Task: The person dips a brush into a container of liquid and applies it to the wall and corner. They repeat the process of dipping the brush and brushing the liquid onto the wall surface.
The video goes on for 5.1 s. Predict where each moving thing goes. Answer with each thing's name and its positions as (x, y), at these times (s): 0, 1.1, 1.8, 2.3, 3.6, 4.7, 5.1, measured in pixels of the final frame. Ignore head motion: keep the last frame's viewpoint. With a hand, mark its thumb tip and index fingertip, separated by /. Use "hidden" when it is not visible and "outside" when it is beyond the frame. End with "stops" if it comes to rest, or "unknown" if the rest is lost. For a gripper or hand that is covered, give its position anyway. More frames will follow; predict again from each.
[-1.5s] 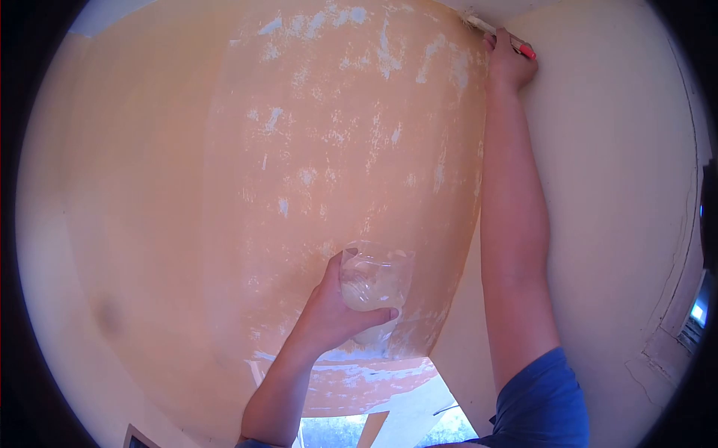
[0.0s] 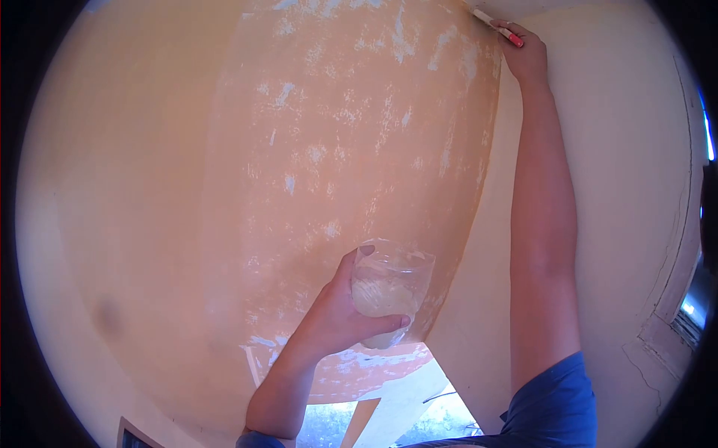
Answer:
paintbrush with red-tipped handle: (491, 22) (506, 18) (498, 61) (495, 48) (513, 47) (495, 225) (512, 221)
clear plastic paint cup: (389, 292) (388, 304) (373, 303) (369, 306) (369, 319) (336, 335) (296, 352)
left hand: (408, 321)/(372, 249) (399, 334)/(374, 262) (386, 334)/(362, 263) (382, 339)/(357, 268) (380, 353)/(360, 277) (350, 367)/(325, 294) (312, 385)/(275, 316)
right hand: (501, 36)/(494, 22) (514, 31)/(509, 25) (502, 71)/(498, 59) (499, 58)/(496, 47) (517, 56)/(514, 44) (486, 228)/(495, 223) (505, 206)/(517, 212)

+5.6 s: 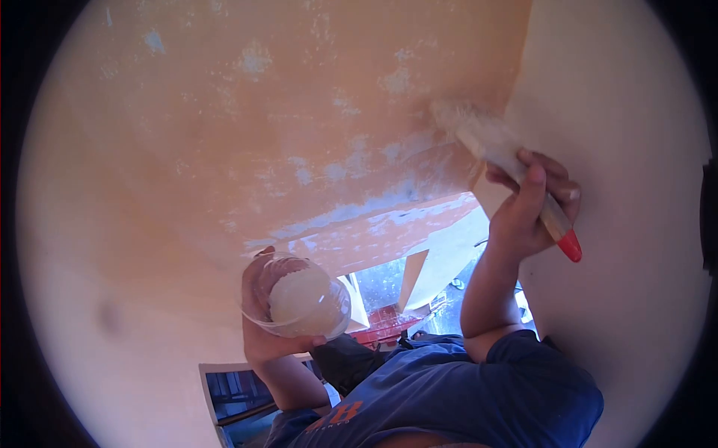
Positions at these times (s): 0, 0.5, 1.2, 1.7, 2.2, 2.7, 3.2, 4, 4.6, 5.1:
paintbrush with red-tipped handle: (507, 165) (567, 202) hidden hidden hidden (407, 288) (410, 291) (407, 292) (411, 285) (421, 272)
clear plastic paint cup: (297, 298) (308, 306) (329, 305) (328, 313) (301, 327) (320, 324) (332, 326) (333, 337) (329, 323) (316, 311)
left hand: (323, 344)/(266, 249) (331, 335)/(286, 274) (342, 334)/(313, 282) (338, 334)/(316, 293) (315, 346)/(284, 310) (334, 345)/(304, 304) (344, 346)/(318, 307) (343, 353)/(319, 319) (339, 344)/(317, 305) (325, 340)/(302, 274)
right hand: (539, 165)/(544, 169) (575, 195)/(561, 181) (579, 252)/(567, 221) (605, 237)/(600, 213) (526, 285)/(522, 270) (426, 287)/(418, 282) (430, 297)/(423, 288) (426, 296)/(418, 289) (431, 289)/(428, 280) (450, 276)/(448, 265)

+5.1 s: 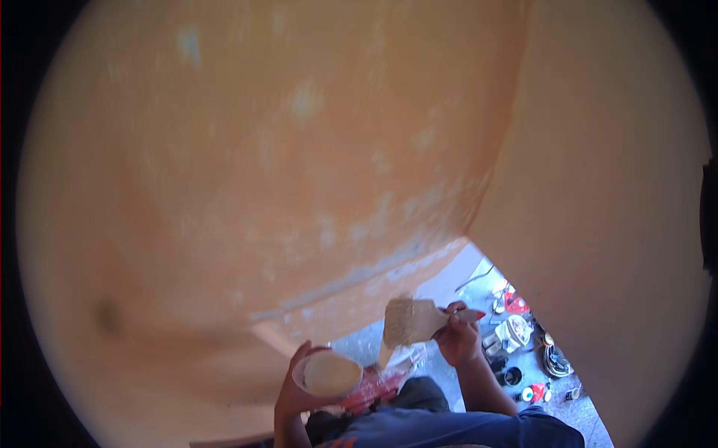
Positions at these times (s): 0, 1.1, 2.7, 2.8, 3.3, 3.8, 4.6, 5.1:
paintbrush with red-tipped handle: (427, 320) (622, 236) hidden hidden hidden hidden hidden hidden
clear plastic paint cup: (330, 376) (304, 391) (291, 377) (285, 381) stops
left hand: (344, 403)/(310, 341) (317, 389)/(299, 320) (285, 385)/(275, 345) (288, 394)/(264, 337) (295, 415)/(267, 344) (291, 412)/(271, 344) (292, 415)/(276, 348) (295, 413)/(275, 342)
right hand: (456, 318)/(452, 309) (642, 283)/(652, 256) (666, 236)/(663, 218) (666, 238)/(664, 218) (673, 219)/(674, 205) (653, 242)/(654, 220) (645, 242)/(645, 222) (668, 216)/(673, 206)

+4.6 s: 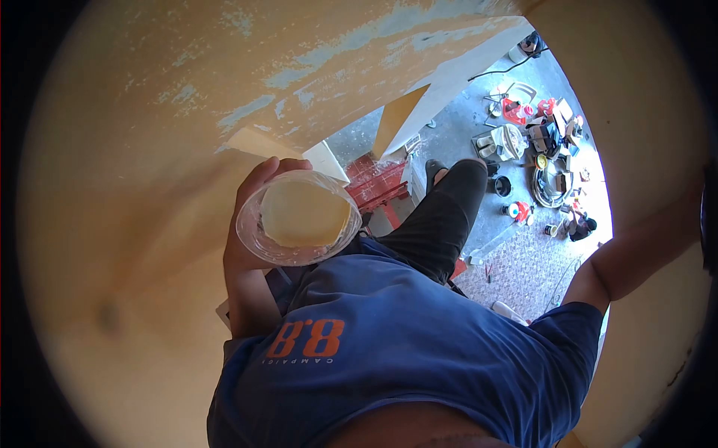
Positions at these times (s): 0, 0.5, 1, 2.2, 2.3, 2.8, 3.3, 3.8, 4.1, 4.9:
paintbrush with red-tipped handle: hidden hidden hidden hidden hidden (659, 166) (454, 233) (390, 222) (386, 210) (360, 232)
clear plastic paint cup: (298, 217) (294, 217) (309, 199) (328, 180) (325, 185) (347, 189) (353, 200) (352, 206) (354, 205) (345, 214)
left hand: (316, 266)/(271, 163) (321, 264)/(267, 154) (278, 192)/(283, 141) (336, 243)/(305, 114) (334, 246)/(302, 118) (350, 241)/(322, 124) (359, 237)/(344, 142) (355, 241)/(346, 154) (354, 238)/(345, 149) (350, 244)/(335, 162)

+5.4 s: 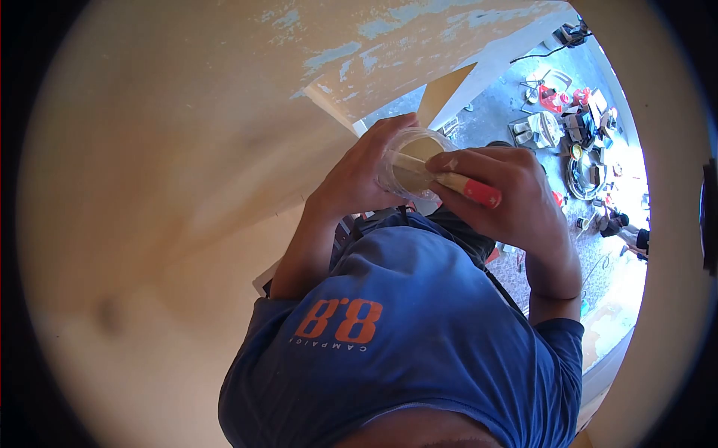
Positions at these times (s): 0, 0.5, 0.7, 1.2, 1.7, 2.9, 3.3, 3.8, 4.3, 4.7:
paintbrush with red-tipped handle: (438, 175) (467, 164) (471, 156) (498, 135) (536, 137) (485, 136) (494, 134) (510, 127) (523, 115) (514, 109)
clear plastic paint cup: (416, 165) (413, 154) (412, 148) (408, 144) (420, 142) (391, 142) (402, 137) (415, 138) (419, 130) (419, 122)
left hand: (418, 199)/(414, 117) (414, 192)/(400, 107) (413, 186)/(395, 100) (412, 184)/(394, 95) (423, 188)/(404, 92) (409, 183)/(379, 94) (412, 179)/(385, 97) (431, 179)/(403, 91) (431, 169)/(411, 76) (435, 171)/(412, 78)
right hand: (449, 191)/(445, 170) (474, 175)/(474, 153) (490, 174)/(491, 152) (530, 167)/(539, 135) (585, 196)/(599, 153) (521, 174)/(531, 144) (522, 156)/(529, 138) (528, 136)/(531, 126) (545, 131)/(544, 118) (549, 133)/(557, 123)

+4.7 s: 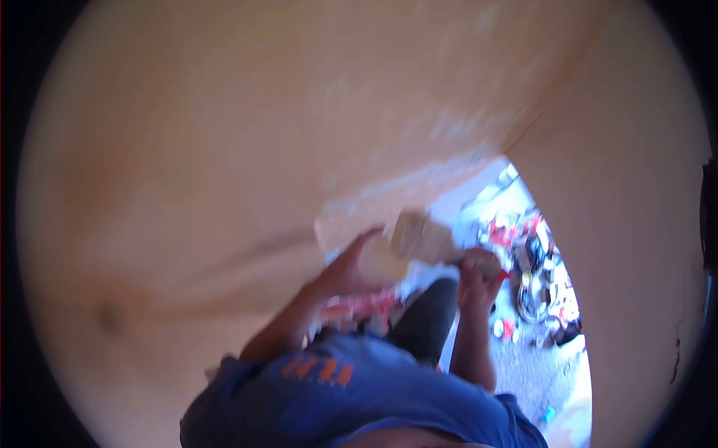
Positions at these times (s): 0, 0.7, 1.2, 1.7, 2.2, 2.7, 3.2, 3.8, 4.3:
paintbrush with red-tipped handle: (444, 249) (441, 263) (432, 274) (432, 271) (435, 272) (431, 273) (424, 272) (427, 270) (430, 274)
clear plastic paint cup: (381, 259) (380, 266) (373, 276) (372, 275) (375, 278) (374, 276) (369, 274) (371, 274) (376, 275)
left hand: (390, 293)/(381, 228) (384, 294)/(383, 230) (376, 304)/(377, 242) (377, 305)/(375, 242) stops
right hand: (468, 261)/(474, 254) (462, 276)/(468, 258) (454, 285)/(458, 269) (455, 285)/(459, 268) (458, 286)/(463, 269) (453, 290)/(458, 274) (445, 286)/(450, 271) (446, 285)/(450, 270) (439, 282)/(449, 276)

